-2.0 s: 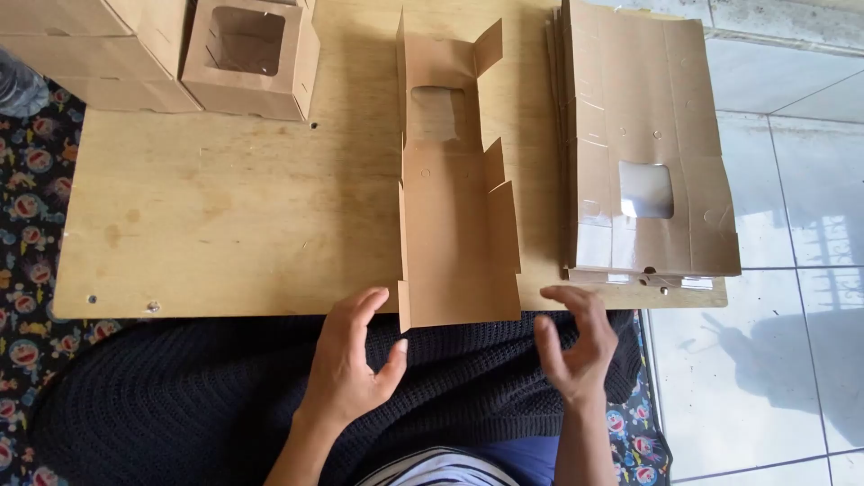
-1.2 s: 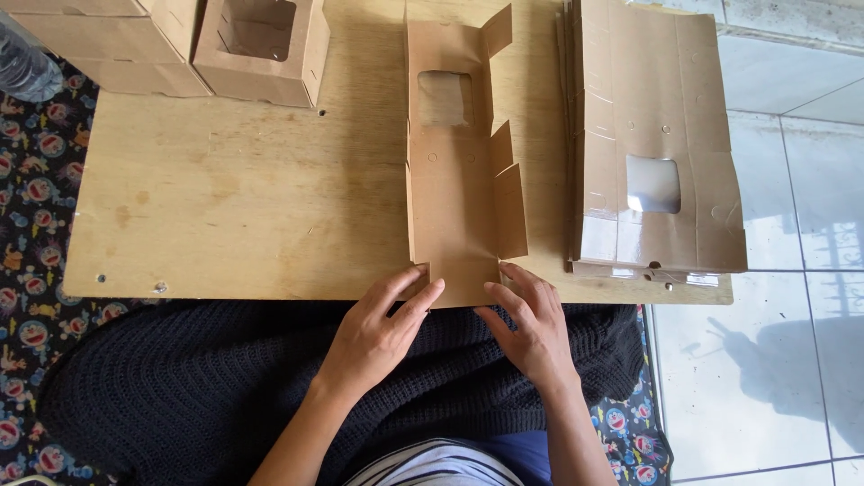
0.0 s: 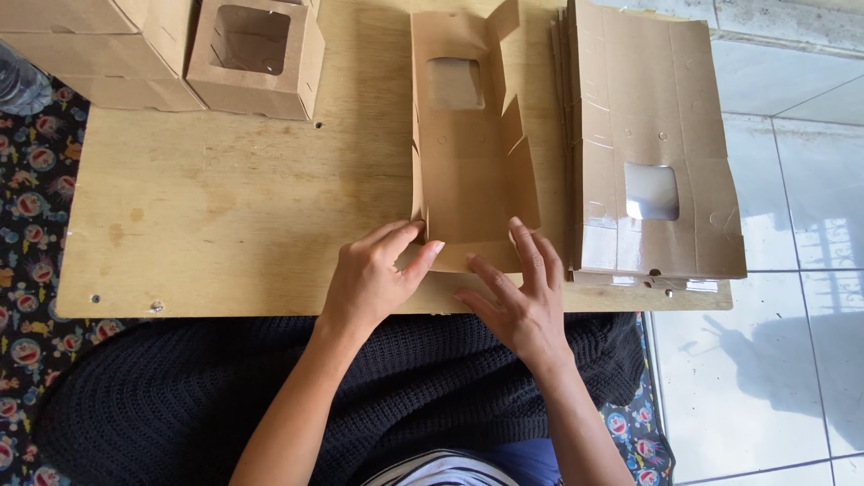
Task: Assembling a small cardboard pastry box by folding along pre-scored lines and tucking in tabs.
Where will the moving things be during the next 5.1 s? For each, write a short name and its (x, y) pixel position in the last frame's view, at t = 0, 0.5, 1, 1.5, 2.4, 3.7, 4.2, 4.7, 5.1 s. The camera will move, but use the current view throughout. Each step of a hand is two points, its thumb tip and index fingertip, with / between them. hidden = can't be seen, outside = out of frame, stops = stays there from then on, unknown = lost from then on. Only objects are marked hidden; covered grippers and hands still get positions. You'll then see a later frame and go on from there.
partly folded brown cardboard pastry box with window: (468, 143) (473, 151) (473, 149) (468, 140) (467, 132) (459, 131) (458, 128) (450, 127) (450, 128)
left hand: (441, 245)/(428, 225) (432, 245)/(431, 240) (432, 238)/(421, 221) (443, 231)/(426, 219) (449, 228)/(428, 213) stops
right hand: (458, 286)/(471, 257) (445, 258)/(453, 243) (449, 250)/(458, 241) (448, 248)/(460, 238) (455, 248)/(463, 225) (463, 245)/(467, 217) (464, 241)/(468, 215) (463, 242)/(467, 217) (467, 233)/(463, 218)

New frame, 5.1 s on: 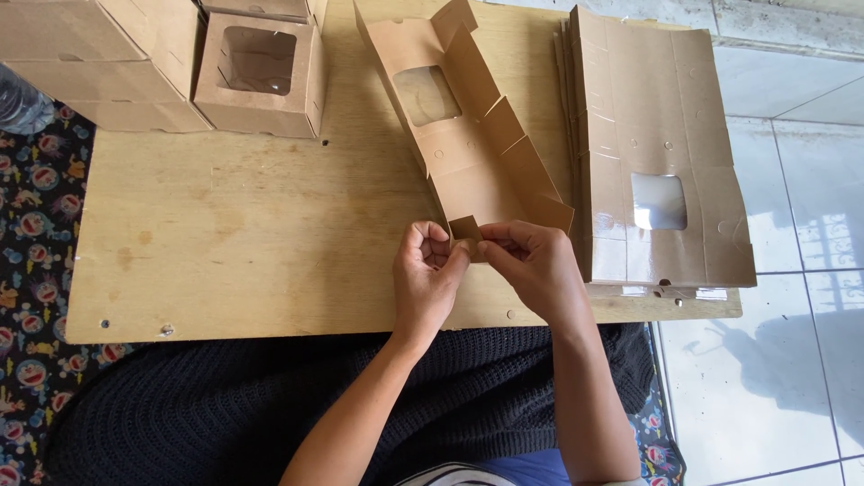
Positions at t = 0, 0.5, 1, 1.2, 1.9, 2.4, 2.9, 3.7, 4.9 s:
left hand: (465, 245)/(448, 242) (466, 245)/(451, 243) (468, 246)/(447, 234) (470, 247)/(448, 234) (472, 244)/(450, 235) (468, 245)/(440, 197) (481, 237)/(481, 232) (485, 240)/(484, 228) (483, 247)/(440, 174)
right hand: (479, 249)/(474, 234) (471, 243)/(467, 234) (476, 240)/(475, 229) (473, 240)/(473, 230) (479, 237)/(476, 230) (493, 248)/(501, 258) (507, 252)/(508, 252) (506, 246)/(511, 249) (508, 243)/(494, 238)

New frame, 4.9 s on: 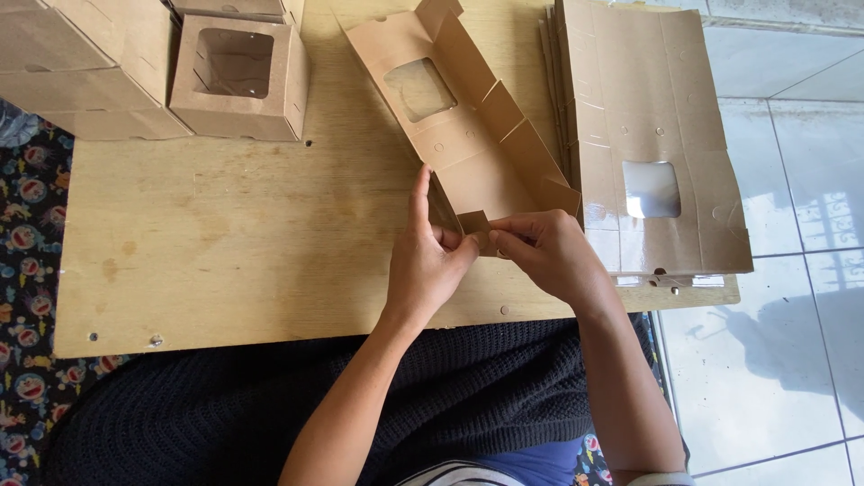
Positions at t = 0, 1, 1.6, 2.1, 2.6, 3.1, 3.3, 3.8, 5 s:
partly folded brown cardboard pastry box with window: (459, 138) (465, 140) (467, 140) (468, 141) (470, 140) (470, 138) (477, 138) (490, 140) (489, 144)
left hand: (471, 244)/(424, 171) (477, 244)/(434, 181) (470, 245)/(431, 182) (476, 242)/(437, 179) (478, 245)/(439, 185) (483, 242)/(441, 188) (482, 237)/(452, 198) (473, 238)/(461, 208) (487, 231)/(478, 245)
right hand: (497, 238)/(483, 233) (493, 238)/(486, 229) (491, 242)/(480, 231) (495, 242)/(486, 233) (494, 241)/(497, 250) (490, 242)/(491, 240) (495, 238)/(486, 230) stops

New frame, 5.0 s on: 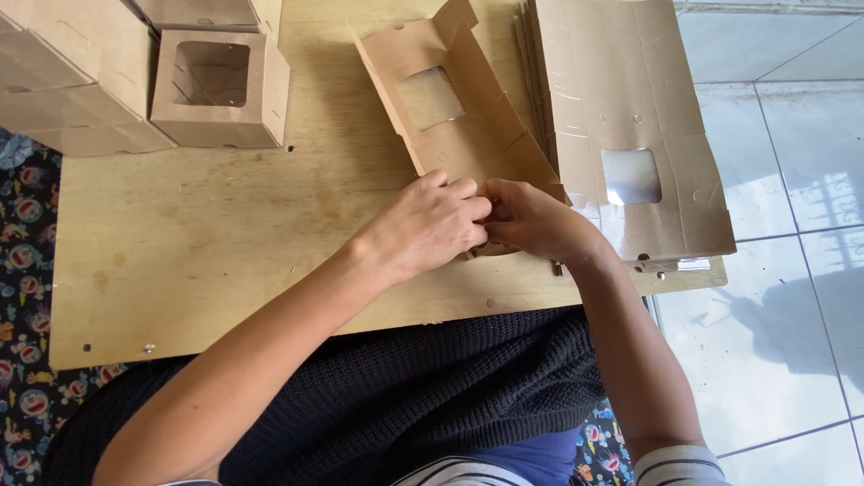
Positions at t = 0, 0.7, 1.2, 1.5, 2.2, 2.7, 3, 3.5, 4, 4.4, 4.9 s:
partly folded brown cardboard pastry box with window: (463, 139) (459, 139) (456, 140) (456, 138) (443, 147) (434, 146) (434, 143) (440, 144) (439, 145) (434, 144) (441, 143)
left hand: (466, 225)/(459, 240) (458, 230)/(449, 244) (457, 237)/(445, 250) (456, 231)/(449, 253) (521, 242)/(505, 227) (470, 223)/(469, 232) (469, 217)/(474, 219) (470, 219)/(475, 212) (463, 220)/(486, 225) (476, 236)/(471, 203) (471, 237)/(466, 226)
right hand: (473, 237)/(467, 224) (477, 234)/(472, 229) (504, 195)/(508, 190) (571, 177)/(578, 168) (523, 234)/(531, 208) (496, 241)/(494, 243) (501, 225)/(487, 241) (493, 226)/(487, 239) (485, 227)/(485, 243) (482, 229)/(482, 244) (476, 236)/(480, 253)

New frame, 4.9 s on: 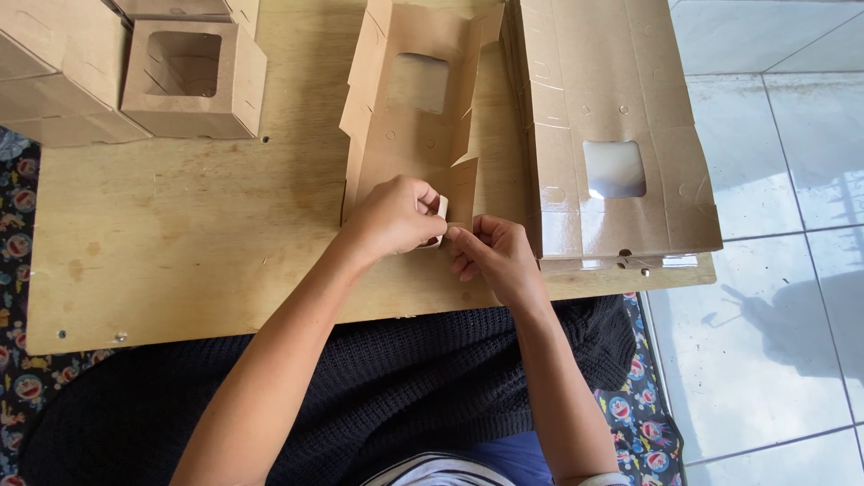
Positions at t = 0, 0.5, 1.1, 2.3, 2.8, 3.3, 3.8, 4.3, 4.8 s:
partly folded brown cardboard pastry box with window: (412, 134) (416, 130) (416, 129) (422, 114) (425, 106) (438, 107) (427, 108) (423, 107) (406, 110)
left hand: (442, 230)/(440, 219) (446, 228)/(439, 237) (446, 232)/(441, 222) (428, 226)/(434, 200) (436, 231)/(442, 202) (432, 219)/(454, 194) (435, 221)/(451, 195) (430, 220)/(447, 196) (433, 221)/(446, 200)
right hand: (448, 229)/(453, 246) (448, 231)/(452, 247) (452, 218)/(459, 243) (442, 209)/(455, 230) (440, 211)/(452, 232) (450, 214)/(456, 228) (450, 211)/(457, 228) (445, 216)/(454, 233) (450, 218)/(452, 233)

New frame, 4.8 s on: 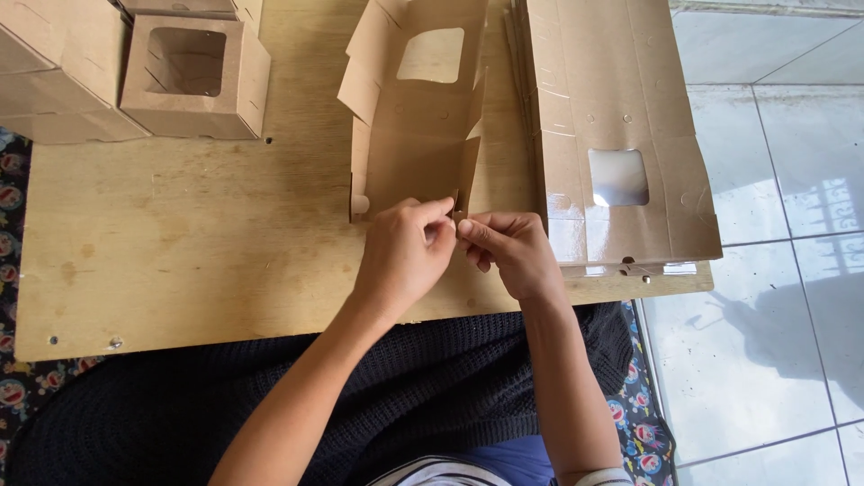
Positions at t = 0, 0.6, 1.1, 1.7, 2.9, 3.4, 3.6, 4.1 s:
partly folded brown cardboard pastry box with window: (419, 113) (407, 121) (404, 113) (371, 125) (375, 129) (370, 129) (370, 126) (381, 129)
left hand: (443, 225)/(455, 204) (447, 224)/(450, 209) (446, 213)/(445, 208) (463, 202)/(461, 198) (391, 160)/(405, 142) (364, 181)/(351, 196) (363, 185)/(353, 201) (342, 185)/(346, 193)
right hand: (459, 223)/(460, 238) (456, 219)/(455, 226) (458, 210)/(462, 209) (456, 207)/(468, 193) (455, 199)/(475, 213) (307, 124)/(349, 133) (321, 135)/(339, 141) (364, 144)/(367, 149)

